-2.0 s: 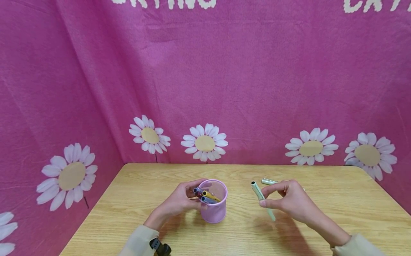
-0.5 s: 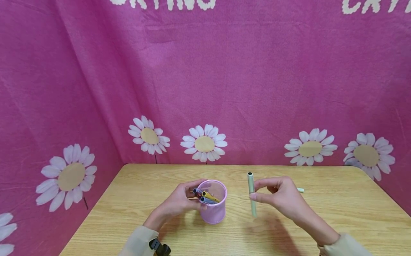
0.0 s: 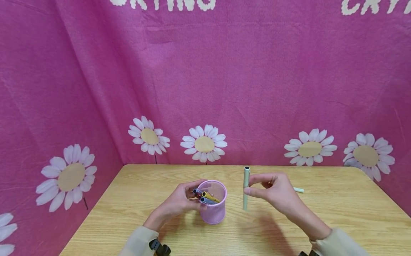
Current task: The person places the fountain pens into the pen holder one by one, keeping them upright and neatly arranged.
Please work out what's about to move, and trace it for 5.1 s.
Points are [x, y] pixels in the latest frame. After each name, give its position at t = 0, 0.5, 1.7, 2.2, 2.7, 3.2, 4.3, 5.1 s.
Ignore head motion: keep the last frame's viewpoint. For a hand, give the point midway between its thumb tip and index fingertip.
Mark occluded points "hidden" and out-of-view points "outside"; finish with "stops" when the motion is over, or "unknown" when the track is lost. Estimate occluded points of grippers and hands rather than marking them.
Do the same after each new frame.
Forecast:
pale green fountain pen: [246, 188] [239, 182] [223, 172] [219, 175] [216, 178] [213, 182] [206, 190] [206, 190]
right hand: [245, 184] [238, 177] [225, 167] [221, 169] [217, 172] [214, 175] [234, 183] [255, 188]

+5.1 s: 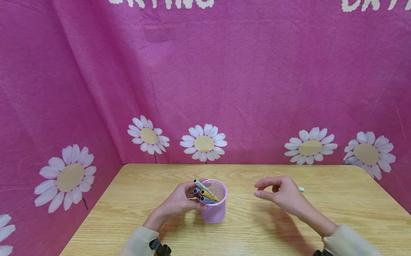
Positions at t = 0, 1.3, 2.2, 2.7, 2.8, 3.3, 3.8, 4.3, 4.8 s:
mint green fountain pen: [301, 189] [301, 189] [301, 189] [301, 189] [301, 189] [279, 183] [280, 183] [280, 187] [276, 195]
right hand: [255, 187] [276, 189] [279, 183] [277, 181] [276, 181] [275, 182] [275, 183] [273, 187] [270, 192]

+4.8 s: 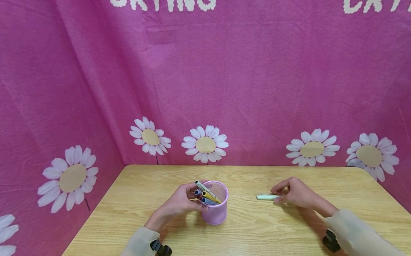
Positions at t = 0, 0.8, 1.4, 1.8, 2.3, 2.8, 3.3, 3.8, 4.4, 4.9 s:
mint green fountain pen: [277, 198] [275, 200] [271, 203] [271, 204] [271, 205] [270, 205] [269, 204] [269, 202] [264, 200] [258, 197]
right hand: [271, 194] [269, 197] [265, 201] [264, 202] [264, 203] [265, 203] [265, 202] [264, 201] [260, 198] [255, 195]

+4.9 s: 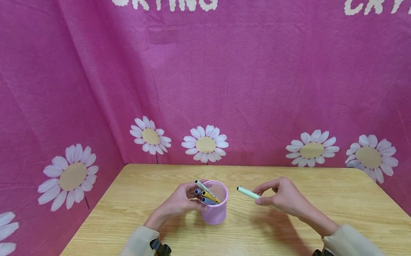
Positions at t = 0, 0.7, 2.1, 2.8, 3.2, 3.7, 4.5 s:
mint green fountain pen: [258, 197] [247, 192] [228, 176] [222, 173] [219, 176] [219, 179] [218, 182]
right hand: [254, 195] [243, 188] [227, 173] [222, 167] [219, 169] [219, 171] [219, 174]

